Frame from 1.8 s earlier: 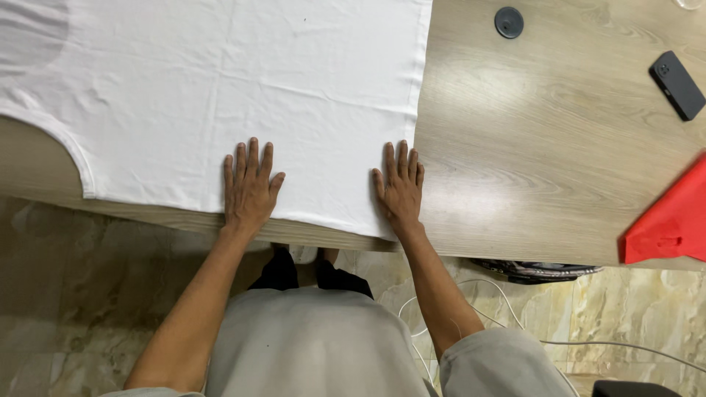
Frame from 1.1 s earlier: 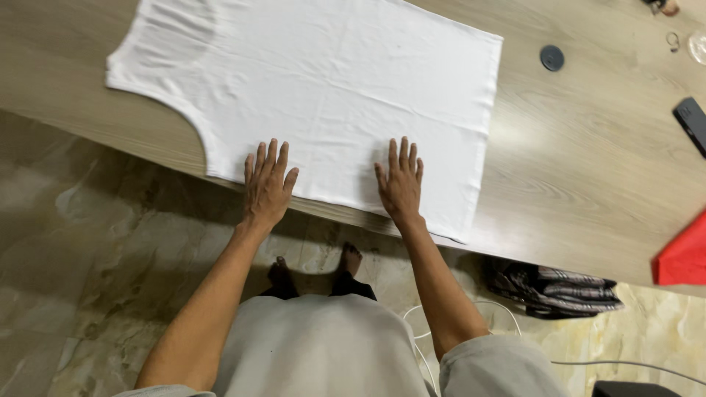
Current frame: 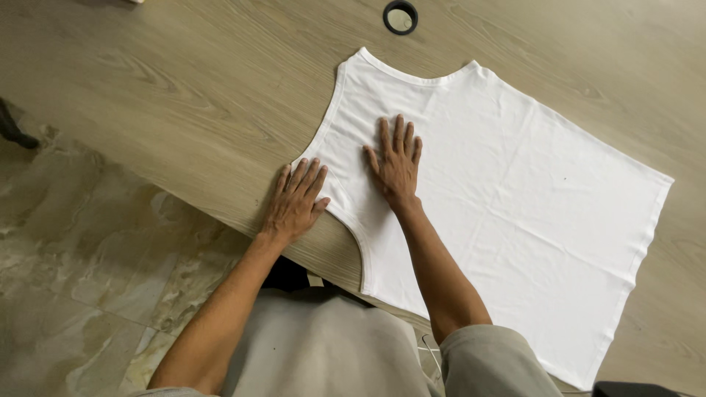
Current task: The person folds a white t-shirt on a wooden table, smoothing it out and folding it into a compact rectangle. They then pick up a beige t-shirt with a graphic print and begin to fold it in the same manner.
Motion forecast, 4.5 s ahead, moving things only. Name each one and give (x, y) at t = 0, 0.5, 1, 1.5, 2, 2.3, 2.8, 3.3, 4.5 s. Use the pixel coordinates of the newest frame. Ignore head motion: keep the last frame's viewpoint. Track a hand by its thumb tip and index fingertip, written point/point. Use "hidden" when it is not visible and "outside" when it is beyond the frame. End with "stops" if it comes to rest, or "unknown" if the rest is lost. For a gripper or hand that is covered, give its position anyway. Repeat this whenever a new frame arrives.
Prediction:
white sleeveless t-shirt: (485, 210) (482, 213) (476, 254) (460, 213) (457, 186) (455, 193) (461, 207) (458, 203) (481, 207)
left hand: (329, 200)/(324, 167) (329, 191)/(329, 156) (326, 186)/(337, 155) (383, 266)/(397, 236) (376, 263)/(394, 233) (364, 266)/(385, 239) (389, 317)/(398, 288) (421, 271)/(402, 242) (441, 239)/(412, 214)
right hand: (366, 148)/(385, 119) (369, 143)/(390, 117) (381, 153)/(409, 132) (457, 218)/(486, 206) (482, 251)/(514, 241) (474, 260)/(508, 250) (470, 275)/(500, 264) (500, 250)/(520, 228) (531, 184)/(550, 155)

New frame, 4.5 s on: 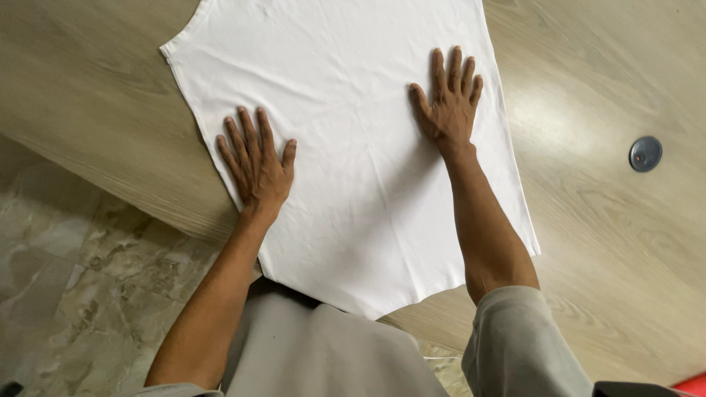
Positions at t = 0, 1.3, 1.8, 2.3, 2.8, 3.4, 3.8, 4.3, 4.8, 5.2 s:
white sleeveless t-shirt: (347, 110) (401, 165) (404, 158) (413, 157) stops
left hand: (295, 144)/(259, 110) (327, 206)/(316, 165) (314, 221)/(309, 181) (285, 239)/(282, 200) (261, 237)/(253, 209) (344, 146)/(342, 108) (347, 86)/(336, 43) (381, 103)/(374, 58) (326, 103)/(313, 59) (395, 202)/(400, 167)
right hand: (410, 85)/(439, 50) (468, 224)/(501, 205) (449, 252)/(484, 231) (437, 284)/(468, 266) (439, 287)/(469, 268) (493, 195)/(525, 178) (516, 165)/(553, 150) (493, 152)/(528, 136) (531, 196)/(559, 184) (407, 202)/(434, 180)

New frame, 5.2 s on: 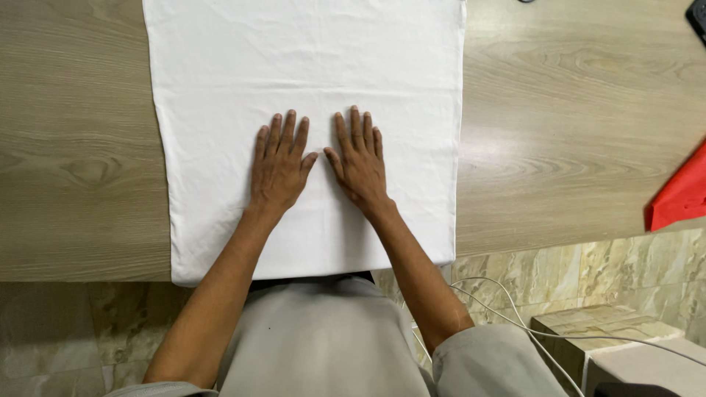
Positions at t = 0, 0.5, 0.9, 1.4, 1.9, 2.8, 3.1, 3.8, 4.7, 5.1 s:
white sleeveless t-shirt: (311, 94) (311, 94) (311, 94) (314, 104) (317, 115) (327, 217) (335, 257) (332, 302) (330, 168) (329, 112)
left hand: (318, 156)/(304, 120) (208, 195)/(176, 164) (195, 259)/(171, 246) (196, 239)/(171, 240) (203, 261)/(193, 255) (173, 334)/(178, 325) (198, 384)/(187, 367) (106, 380)/(118, 369) (36, 67)/(65, 72) outside
right hand: (331, 151)/(345, 116) (447, 184)/(467, 159) (439, 234)/(456, 218) (434, 236)/(451, 229) (448, 246)/(441, 247) (470, 302)/(469, 294) (485, 328)/(482, 321) (546, 321)/(543, 308) (543, 105)/(572, 61) (517, 17)/(516, 10)

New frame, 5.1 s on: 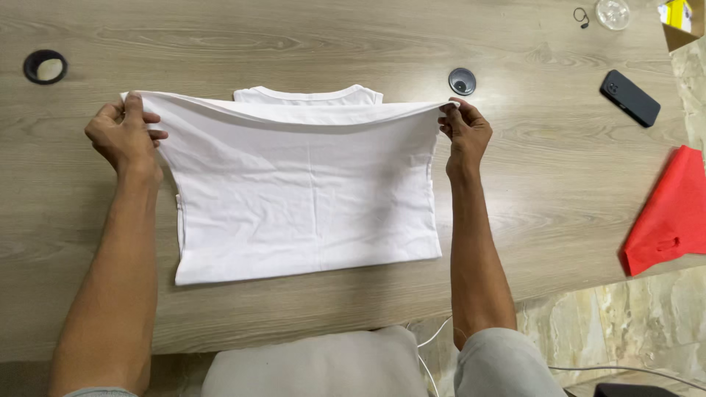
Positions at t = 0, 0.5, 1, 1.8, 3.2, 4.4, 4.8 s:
white sleeveless t-shirt: (309, 185) (307, 176) (308, 206) stops
left hand: (133, 94)/(144, 108) (180, 112)/(161, 101) (230, 131)/(204, 106) (233, 211)/(210, 184) (262, 255)/(243, 224) (299, 218)/(286, 190) (222, 205)/(199, 183)
right hand: (450, 105)/(449, 99) (430, 97)/(440, 88) (382, 126)/(400, 101) (385, 195)/(401, 169) (363, 247)/(380, 219) (327, 211)/(335, 181) (403, 190)/(416, 166)

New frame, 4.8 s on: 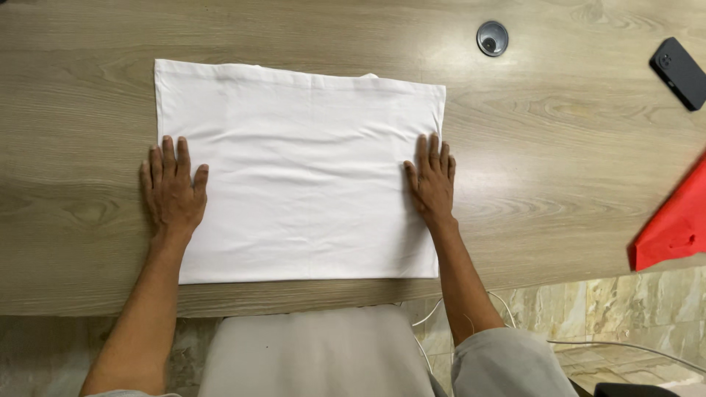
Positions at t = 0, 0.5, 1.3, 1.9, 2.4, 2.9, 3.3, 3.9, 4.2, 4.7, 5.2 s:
left hand: (206, 167)/(181, 139) (301, 113)/(290, 78) (253, 165)/(232, 132) (258, 186)/(233, 155) (220, 225)/(193, 192) (292, 253)/(279, 220) (222, 256)/(202, 224) (250, 257)/(235, 225) (212, 260)/(188, 230) (196, 234)/(176, 203) (251, 208)/(237, 179)
right hand: (407, 164)/(425, 137) (328, 116)/(340, 84) (384, 172)/(402, 143) (381, 187)/(406, 160) (404, 223)/(423, 195) (325, 248)/(340, 217) (400, 254)/(420, 228) (367, 258)/(385, 228) (414, 251)/(438, 228) (378, 248)/(404, 226) (374, 256)/(390, 231)

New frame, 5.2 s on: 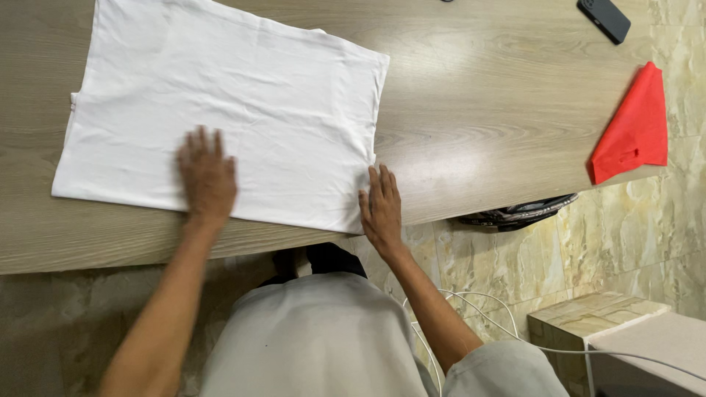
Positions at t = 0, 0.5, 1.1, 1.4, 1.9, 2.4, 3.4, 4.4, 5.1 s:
white sleeveless t-shirt: (226, 119) (226, 119) (226, 119) (226, 119) (226, 119) (226, 119) (230, 122) (207, 118) (158, 110)
left hand: (234, 156)/(216, 129) (342, 167)/(323, 137) (342, 169)/(323, 136) (341, 169)/(322, 138) (340, 169)/(322, 137) (326, 169)/(305, 141) (245, 217)/(223, 181) (226, 235)/(220, 201) (88, 186)/(55, 173)
right hand: (360, 192)/(372, 168) (326, 130)/(324, 98) (337, 97)/(339, 65) (355, 82)/(357, 53) (338, 109)/(332, 79) (398, 113)/(408, 94) (354, 205)/(371, 202) (314, 157)/(305, 158) (229, 190)/(259, 176)

